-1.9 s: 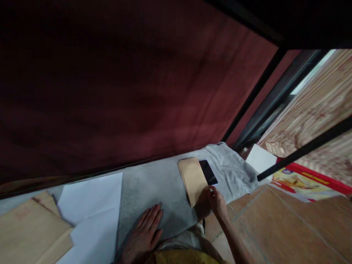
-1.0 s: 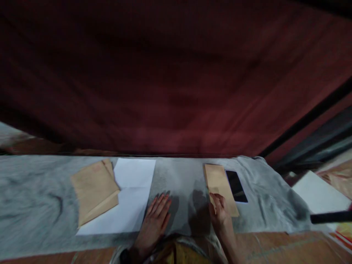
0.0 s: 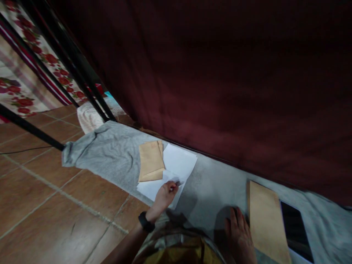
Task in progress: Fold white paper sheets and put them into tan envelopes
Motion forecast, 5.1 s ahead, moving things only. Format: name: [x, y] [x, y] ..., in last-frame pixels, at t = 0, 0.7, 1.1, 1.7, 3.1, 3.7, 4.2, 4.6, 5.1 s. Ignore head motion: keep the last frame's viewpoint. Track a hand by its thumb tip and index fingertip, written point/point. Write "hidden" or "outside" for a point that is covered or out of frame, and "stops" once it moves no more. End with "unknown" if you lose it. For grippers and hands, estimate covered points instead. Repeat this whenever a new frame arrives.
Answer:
white paper sheet: [175, 176] [210, 189] [215, 188] [216, 186] [214, 189] stops
left hand: [175, 187]/[177, 191] [216, 213]/[222, 207] [202, 208]/[207, 195] [203, 202]/[208, 189] [197, 193]/[201, 183] [211, 184]/[214, 175] [213, 170]/[212, 162] stops
right hand: [228, 223]/[227, 210] [226, 200]/[223, 198] [231, 201]/[233, 193] [211, 200]/[211, 188] [220, 200]/[225, 189] [217, 174]/[217, 166] [218, 172]/[221, 165] [216, 174]/[219, 166] [221, 182]/[226, 174]

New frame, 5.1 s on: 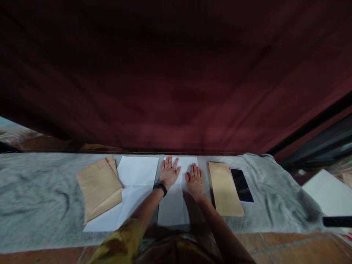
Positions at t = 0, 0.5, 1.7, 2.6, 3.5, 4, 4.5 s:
left hand: [179, 168]/[177, 159] [180, 168]/[179, 160] [181, 213]/[185, 197] [180, 223]/[187, 208] [157, 220]/[174, 205] [160, 214]/[164, 212] [162, 195]/[162, 190]
right hand: [187, 176]/[189, 166] [178, 209]/[177, 194] [193, 203]/[186, 198] [189, 201]/[187, 189] [199, 202]/[195, 189] [206, 202]/[200, 197] [200, 198]/[198, 198]

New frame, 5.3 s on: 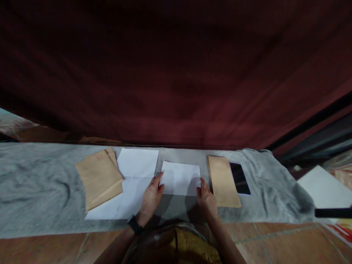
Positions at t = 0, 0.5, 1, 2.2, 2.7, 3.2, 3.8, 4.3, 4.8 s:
left hand: [161, 185]/[163, 174] [178, 183]/[181, 172] [176, 177]/[178, 166] [171, 176]/[167, 164] [190, 181]/[189, 170] [176, 176]/[175, 166] [175, 177]/[176, 166] [171, 177]/[167, 166] [179, 192]/[184, 179]
right hand: [200, 189]/[200, 180] [189, 181]/[188, 173] [181, 176]/[182, 167] [182, 180]/[183, 169] [188, 183]/[189, 170] [188, 179]/[191, 170] [183, 177]/[185, 167] [191, 178]/[198, 168] [179, 188]/[178, 176]

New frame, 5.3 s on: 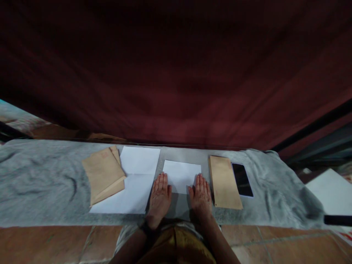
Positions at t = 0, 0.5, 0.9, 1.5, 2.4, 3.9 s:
white paper sheet: [181, 177] [181, 178] [179, 165] [185, 177] stops
left hand: [169, 187]/[167, 174] [166, 178]/[163, 174] [166, 169]/[170, 165] [167, 178]/[167, 163] [178, 179]/[179, 168] [175, 176]/[171, 165]
right hand: [191, 188]/[198, 176] [190, 189]/[197, 176] [189, 182]/[187, 168] [189, 197]/[181, 201] [184, 176]/[182, 167] [188, 178]/[194, 168]

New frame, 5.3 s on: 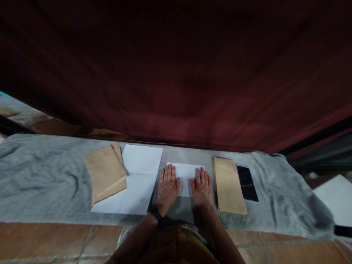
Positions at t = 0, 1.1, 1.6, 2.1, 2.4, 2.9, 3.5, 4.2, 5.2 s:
left hand: [179, 180]/[176, 167] [183, 183]/[185, 172] [182, 182]/[181, 170] [174, 182]/[170, 171] [178, 182]/[176, 169] [181, 177]/[182, 166] [175, 179]/[171, 167] [178, 202]/[181, 187] [184, 190]/[187, 177]
right hand: [193, 181]/[198, 170] [185, 185]/[186, 173] [188, 184]/[191, 172] [196, 185]/[200, 174] [195, 182]/[200, 171] [187, 176]/[188, 167] [198, 178]/[204, 168] [186, 203]/[190, 187] [187, 190]/[187, 177]

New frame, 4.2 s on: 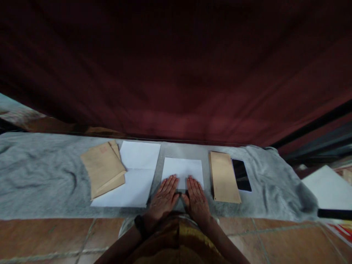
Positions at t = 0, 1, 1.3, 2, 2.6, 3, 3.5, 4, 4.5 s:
left hand: [176, 194]/[179, 180] [181, 184]/[184, 171] [180, 179]/[183, 168] [172, 170]/[170, 160] [170, 163]/[173, 158] [170, 159]/[169, 162] [176, 173]/[176, 165] [171, 171]/[173, 158] [180, 178]/[184, 167]
right hand: [184, 195]/[187, 180] [184, 183]/[185, 171] [184, 179]/[185, 168] [190, 174]/[195, 163] [191, 175]/[196, 165] [181, 193]/[181, 175] [200, 174]/[190, 168] [190, 181]/[186, 178] [183, 173]/[182, 164]

